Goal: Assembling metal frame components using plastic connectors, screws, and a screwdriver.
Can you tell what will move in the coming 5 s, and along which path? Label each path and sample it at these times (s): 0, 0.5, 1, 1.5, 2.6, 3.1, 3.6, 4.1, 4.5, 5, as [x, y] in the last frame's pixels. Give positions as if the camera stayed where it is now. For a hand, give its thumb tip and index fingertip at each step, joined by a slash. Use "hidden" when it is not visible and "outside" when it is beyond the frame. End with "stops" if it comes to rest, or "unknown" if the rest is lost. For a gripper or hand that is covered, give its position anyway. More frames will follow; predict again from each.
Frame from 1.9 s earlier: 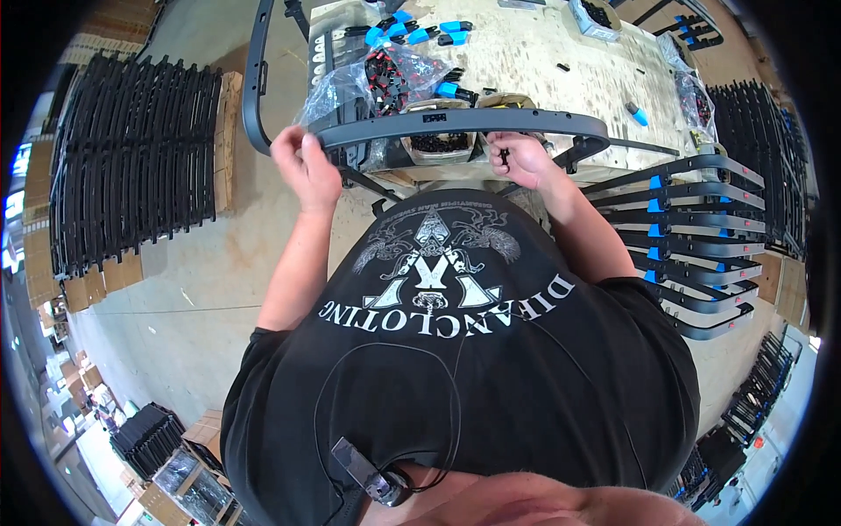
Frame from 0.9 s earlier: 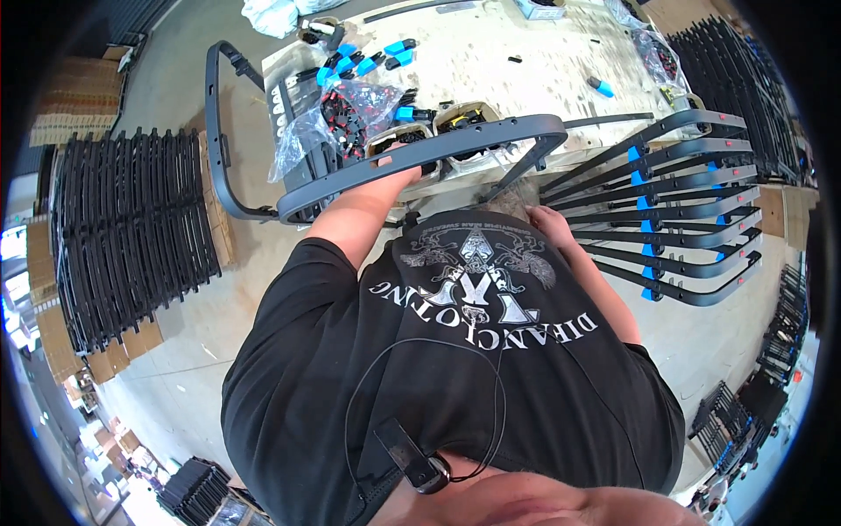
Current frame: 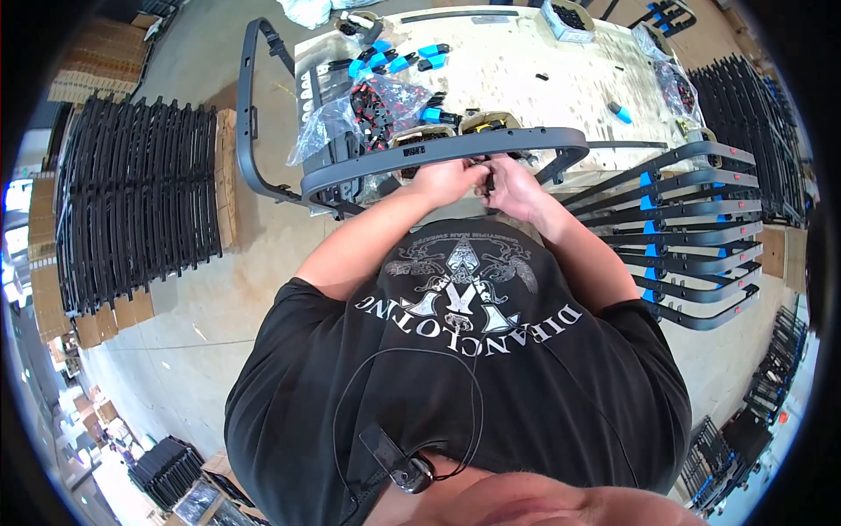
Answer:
blue and black plastic connector: [432, 50] [432, 50] [432, 50] [436, 51] [419, 216] [418, 177] [538, 226] [559, 216] [531, 196] [539, 204]
blue and black plastic connector: [432, 62] [432, 62] [432, 62] [436, 62] [430, 232] [436, 151] stops
handful of small black screws: [486, 181] hidden hidden hidden hidden [556, 269] [547, 235] [562, 227] [571, 223] [569, 198]
left hand: [480, 171]/[473, 162] [420, 231]/[424, 213] [359, 122]/[356, 113] [427, 63]/[426, 40] [431, 257]/[424, 216] [429, 181]/[424, 183] [549, 236]/[545, 220] [571, 232]/[566, 218] [552, 205]/[537, 196] [549, 204]/[542, 199]
right hand: [489, 155]/[479, 168] [516, 189]/[526, 205] [552, 222]/[547, 224] [569, 250]/[565, 260] [569, 231]/[567, 239] [560, 252]/[554, 262] [564, 197]/[529, 215] [569, 193]/[555, 210] [566, 197]/[560, 211] [566, 179]/[562, 191]

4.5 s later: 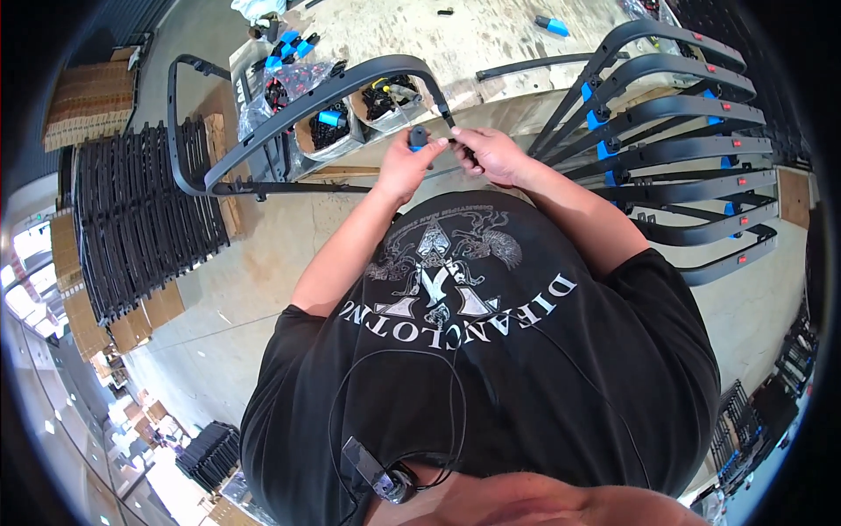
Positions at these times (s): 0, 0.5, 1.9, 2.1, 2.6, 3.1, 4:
blue and black plastic connector: [418, 139] [449, 144] hidden hidden [449, 127] stops
handful of small black screws: [470, 158] [478, 131] [455, 136] [456, 136] [464, 134] hidden hidden
left hand: [443, 143]/[430, 138] [460, 143]/[455, 139] [459, 144]/[457, 131] [456, 146]/[454, 133] [443, 131]/[440, 127] [432, 118]/[435, 123] [432, 113]/[429, 132]
right hand: [454, 131]/[455, 148] [468, 110]/[469, 125] [467, 90]/[439, 128] [463, 92]/[437, 131] [453, 116]/[453, 131] [448, 117]/[457, 116] [448, 117]/[457, 117]

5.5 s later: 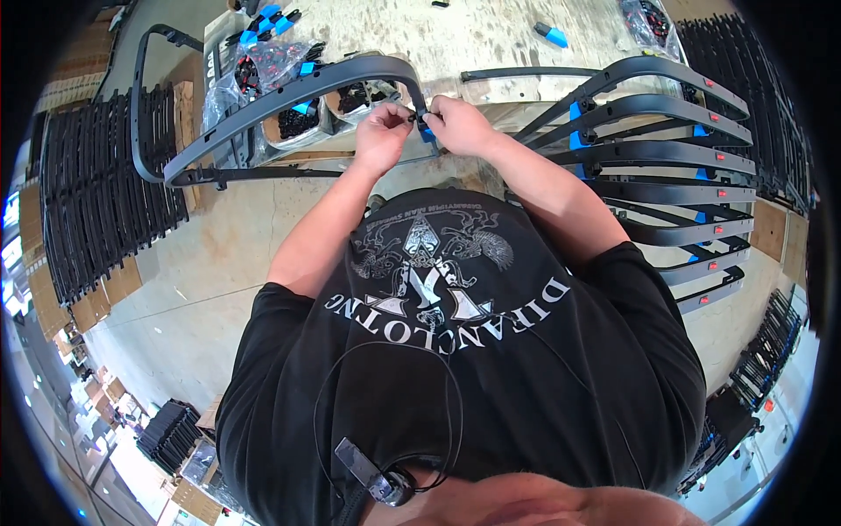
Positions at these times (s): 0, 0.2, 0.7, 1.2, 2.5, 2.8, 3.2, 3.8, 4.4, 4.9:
handful of small black screws: hidden hidden hidden hidden [402, 157] [437, 156] hidden hidden hidden hidden
left hand: [411, 122]/[411, 119] [410, 122]/[408, 117] [413, 118]/[418, 126] [345, 133]/[354, 135] [397, 166]/[399, 149] [397, 144]/[395, 136] [411, 116]/[416, 122] [411, 113]/[407, 128] stops
right hand: [427, 119]/[436, 118] [427, 119]/[437, 119] [427, 120]/[437, 119] [428, 121]/[436, 122] [415, 117]/[389, 141] [422, 134]/[414, 140] [429, 118]/[438, 119] stops

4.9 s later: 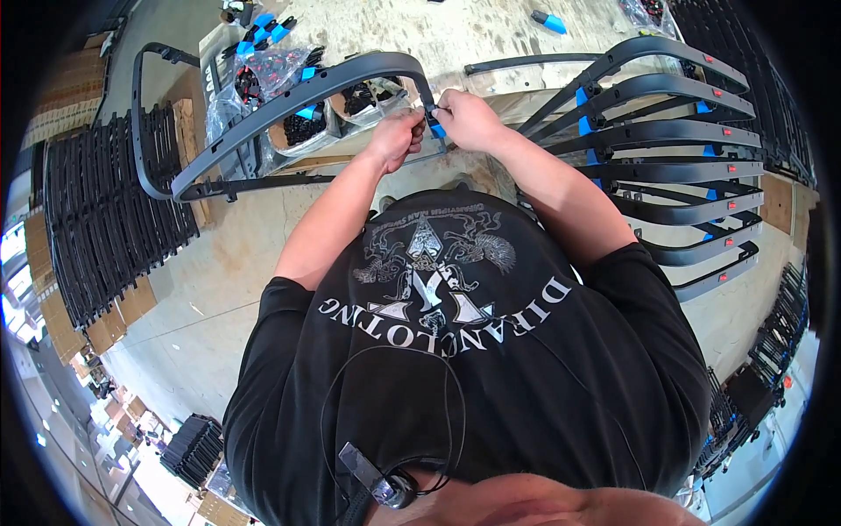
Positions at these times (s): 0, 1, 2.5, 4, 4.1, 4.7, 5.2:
blue and black plastic connector: [307, 113] [307, 113] [298, 161] [248, 206] [248, 206] [248, 212] [244, 202]
left hand: [423, 112]/[420, 126] [408, 102]/[416, 111] [301, 168]/[295, 151] [231, 197]/[239, 197] [229, 195]/[238, 197] [231, 193]/[236, 198] [237, 199]/[238, 194]
right hand: [437, 114]/[446, 113] [437, 113]/[445, 112] [339, 172]/[343, 180] [242, 211]/[245, 198] [243, 210]/[245, 198] [239, 213]/[249, 204] [260, 184]/[265, 171]

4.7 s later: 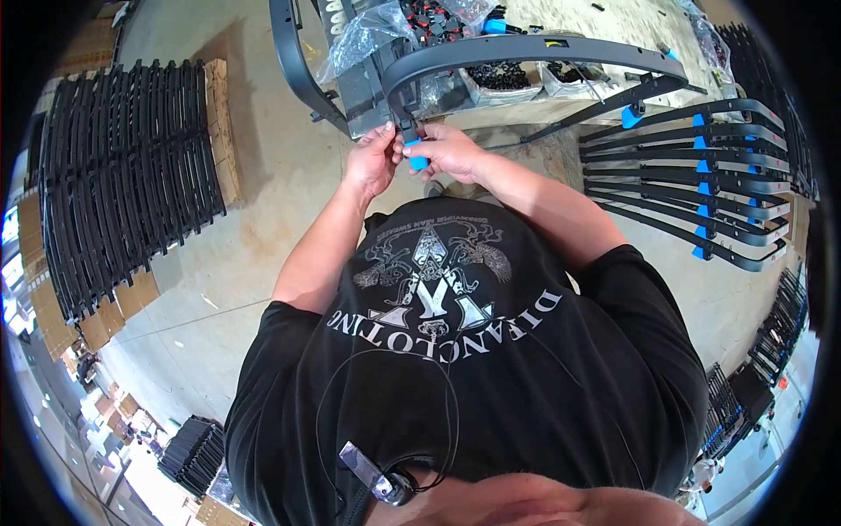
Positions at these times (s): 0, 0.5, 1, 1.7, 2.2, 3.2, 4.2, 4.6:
small black nut: hidden hidden hidden [450, 119] [420, 126] stops
left hand: [388, 126]/[395, 133] [403, 133]/[396, 129] stops
right hand: [406, 150]/[407, 145] [442, 121]/[445, 109] [493, 76]/[492, 75] [456, 117]/[447, 117] [424, 126]/[420, 120] [421, 130]/[419, 125] [415, 119]/[415, 133] [416, 122]/[418, 125]

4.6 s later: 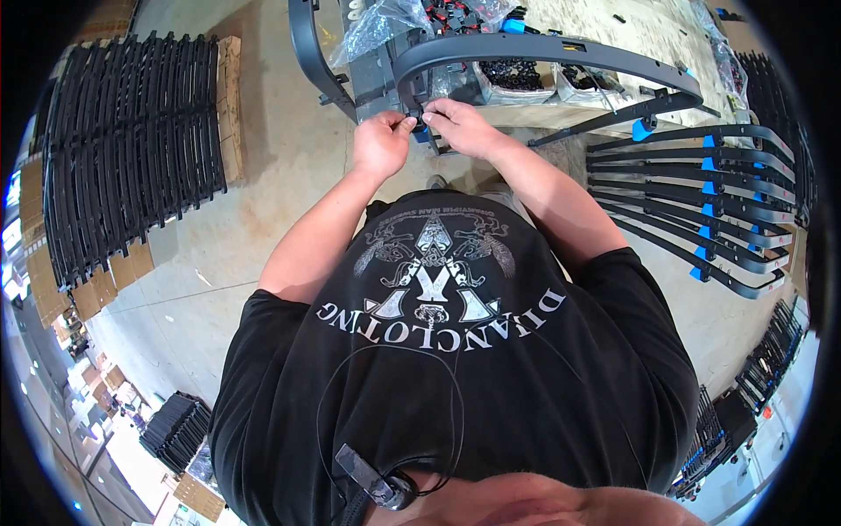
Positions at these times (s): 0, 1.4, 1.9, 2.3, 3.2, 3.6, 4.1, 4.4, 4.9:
yellow and black T-handle screwdriver: hidden hidden hidden hidden [466, 138] [373, 161] [380, 126] stops
metal ratchet wrench: hidden hidden hidden hidden [542, 128] [549, 154] [522, 173] [515, 185] [478, 167]
left hand: [412, 123]/[405, 125] [411, 123]/[404, 126] [410, 124]/[402, 127] [410, 125]/[402, 128] [482, 145]/[461, 131] [382, 152]/[378, 149] [388, 119]/[374, 119] [389, 122]/[378, 114] [392, 119]/[383, 117]
right hand: [424, 115]/[426, 119] [424, 112]/[424, 117] [508, 64]/[511, 66] [604, 86]/[602, 82] [556, 160]/[558, 129] [533, 169]/[532, 167] [509, 180]/[513, 186] [502, 194]/[508, 202] [464, 171]/[469, 171]

